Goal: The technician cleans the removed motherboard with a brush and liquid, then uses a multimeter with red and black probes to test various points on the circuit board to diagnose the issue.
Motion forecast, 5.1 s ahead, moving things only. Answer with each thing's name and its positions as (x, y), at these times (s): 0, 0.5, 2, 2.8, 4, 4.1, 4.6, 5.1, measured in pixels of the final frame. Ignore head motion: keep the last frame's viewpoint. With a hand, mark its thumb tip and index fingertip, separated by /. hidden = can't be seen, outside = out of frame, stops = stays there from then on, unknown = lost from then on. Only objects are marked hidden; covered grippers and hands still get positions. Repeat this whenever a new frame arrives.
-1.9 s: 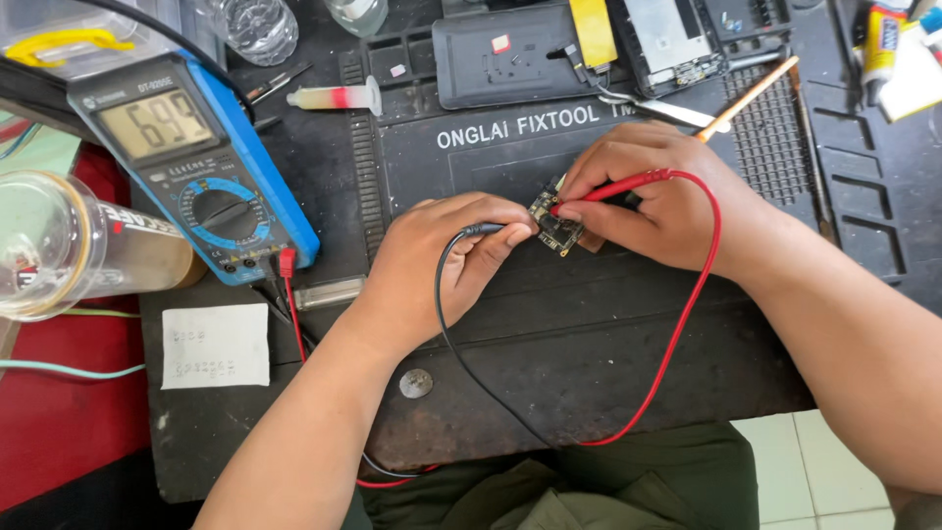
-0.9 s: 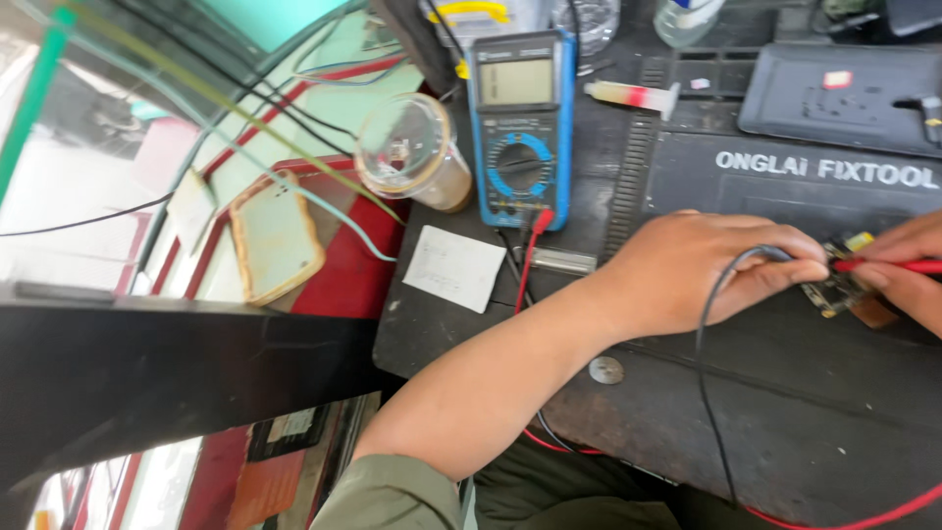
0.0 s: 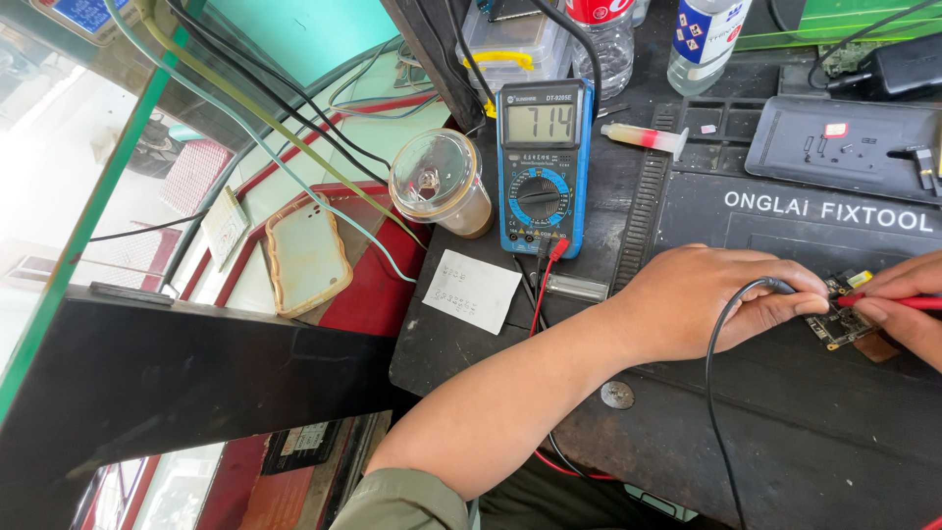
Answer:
red multimeter probe: (904, 302) (902, 302) (925, 308) outside outside outside outside outside
black multimeter probe: (780, 286) (780, 285) (787, 289) (783, 289) (766, 267) (766, 267) (769, 272) (772, 276)
left hand: (809, 312)/(819, 304) (810, 311)/(820, 303) (813, 312)/(828, 311) (831, 307)/(837, 315) (809, 283)/(813, 298) (810, 286)/(807, 301) (811, 290)/(810, 306) (816, 294)/(813, 306)
right hand: (867, 311)/(859, 306) (872, 313)/(869, 303) (872, 317)/(867, 308) (868, 308)/(886, 306) (868, 311)/(891, 311) (871, 310)/(897, 316) (867, 312)/(891, 318) (864, 310)/(883, 314)

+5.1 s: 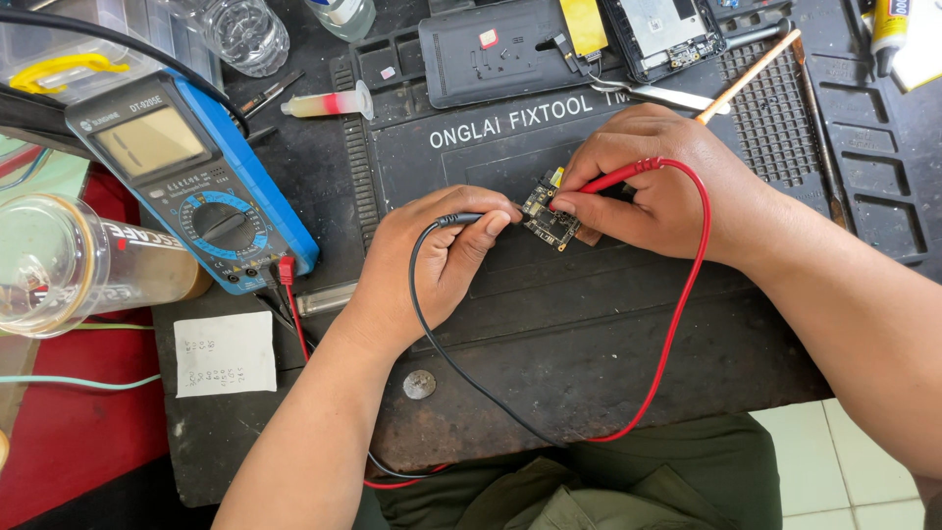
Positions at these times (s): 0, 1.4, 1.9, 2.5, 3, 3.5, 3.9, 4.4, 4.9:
red multimeter probe: (611, 178) (624, 173) (626, 154) (623, 177) (606, 183) (608, 184) (609, 183) (610, 181) (605, 187)
black multimeter probe: (467, 218) (483, 205) (480, 195) (485, 201) (474, 208) stops
left hand: (502, 222)/(515, 229) (505, 220)/(532, 209) (501, 209)/(525, 204) (514, 217)/(531, 208) (505, 217)/(519, 219) stops
right hand: (557, 212)/(572, 208) (585, 189)/(591, 206) (608, 168)/(601, 168) (586, 207)/(591, 203) (564, 216)/(574, 221) (569, 219)/(577, 221) (571, 221)/(578, 222) (568, 210)/(577, 201) (569, 215)/(575, 207)

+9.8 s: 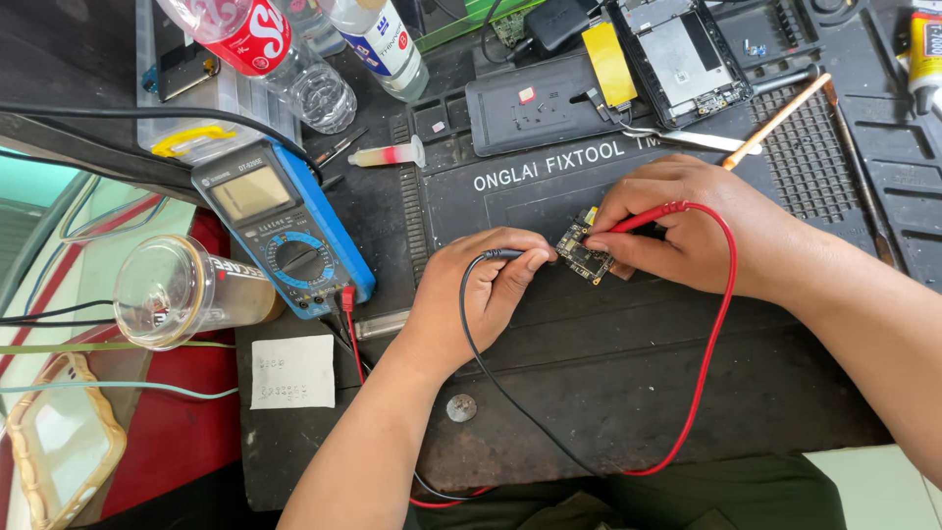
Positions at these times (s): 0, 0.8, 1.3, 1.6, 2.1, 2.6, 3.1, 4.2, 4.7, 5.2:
red multimeter probe: (636, 221) (638, 223) (647, 221) (663, 197) (662, 194) (642, 224) (643, 221) (647, 216) (648, 214) (638, 219)
left hand: (540, 261)/(553, 269) (540, 259)/(553, 271) (540, 264)/(558, 258) (539, 254)/(559, 257) (537, 253)/(561, 252) (550, 265)/(559, 266) (546, 260)/(561, 268) (543, 264)/(561, 260) (547, 264)/(569, 259) (543, 265)/(551, 268)
right hand: (595, 251)/(604, 248) (599, 254)/(605, 249) (607, 246)/(603, 240) (629, 217)/(626, 223) (632, 215)/(624, 219) (602, 254)/(608, 249) (603, 250)/(607, 241) (614, 244)/(610, 235) (618, 245)/(612, 240) (596, 253)/(603, 250)

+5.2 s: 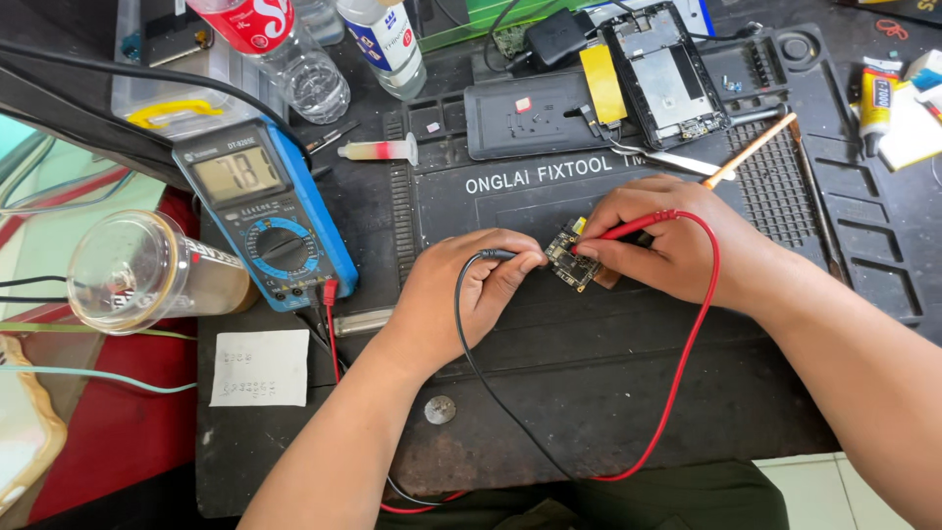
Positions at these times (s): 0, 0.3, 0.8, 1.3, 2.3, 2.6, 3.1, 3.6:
right hand: (584, 258)/(590, 257) (581, 257)/(589, 253) (582, 257)/(591, 251) (598, 241)/(607, 244) (596, 250)/(604, 254) stops

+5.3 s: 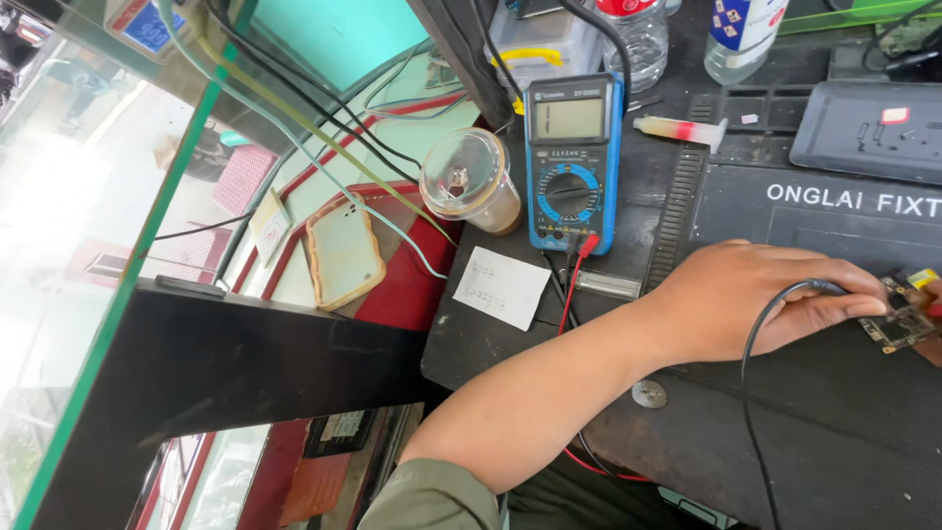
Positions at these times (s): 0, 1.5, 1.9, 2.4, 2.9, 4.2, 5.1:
red multimeter probe: (935, 309) outside outside outside outside outside outside
black multimeter probe: (829, 287) (816, 272) (826, 277) (827, 276) (811, 266) (810, 251) (818, 266)
left hand: (848, 313)/(876, 302) (864, 297)/(870, 302) (847, 304)/(879, 295) (853, 301)/(876, 300) (860, 289)/(870, 296) (858, 264)/(868, 279) (870, 285)/(875, 288)
right hand: (869, 328)/(904, 277) (941, 312)/(939, 321) (809, 273)/(797, 274) (807, 268)/(793, 285) outside outside (939, 292)/outside

